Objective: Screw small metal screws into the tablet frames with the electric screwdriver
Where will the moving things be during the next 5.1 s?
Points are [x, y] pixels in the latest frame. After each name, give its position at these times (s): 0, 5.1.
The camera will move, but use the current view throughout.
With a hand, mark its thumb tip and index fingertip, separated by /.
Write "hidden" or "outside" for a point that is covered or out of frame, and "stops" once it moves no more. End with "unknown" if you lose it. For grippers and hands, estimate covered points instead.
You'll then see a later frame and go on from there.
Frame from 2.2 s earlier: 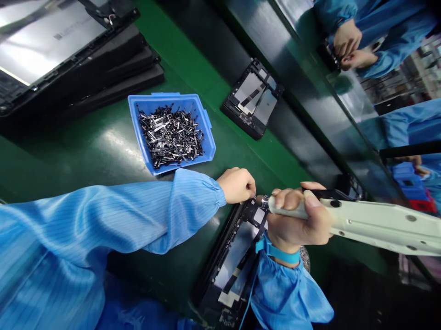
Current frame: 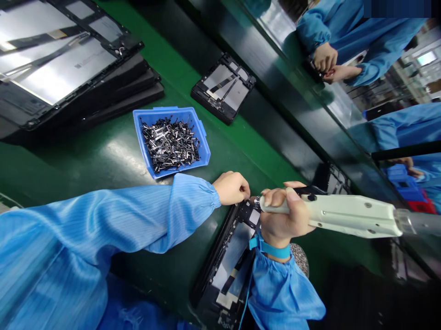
white electric screwdriver: [334, 212] outside
left hand: [246, 196]/[249, 199] [250, 193]/[239, 185]
right hand: [288, 193]/[286, 190] [362, 320]/[350, 298]

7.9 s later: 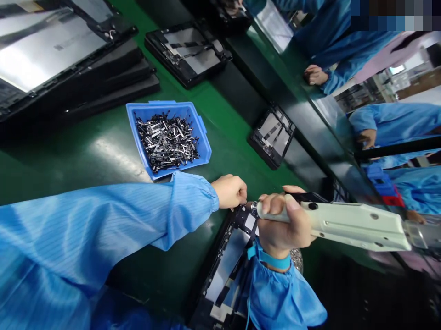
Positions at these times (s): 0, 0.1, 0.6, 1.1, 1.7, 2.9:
white electric screwdriver: [338, 222] [338, 221] [326, 221] outside outside outside
left hand: [243, 202]/[242, 205] [243, 202]/[242, 205] [242, 200]/[241, 202] [255, 208]/[244, 198] [251, 207]/[242, 196] outside/[225, 320]
right hand: [288, 202]/[286, 192] [289, 202]/[285, 192] [280, 199]/[277, 198] outside/[377, 322] [363, 302]/[360, 295] outside

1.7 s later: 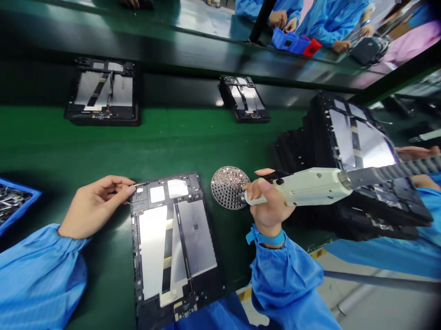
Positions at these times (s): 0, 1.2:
white electric screwdriver: [307, 188] outside
left hand: [140, 191]/[134, 187] outside/[185, 302]
right hand: [263, 181]/[261, 176] outside

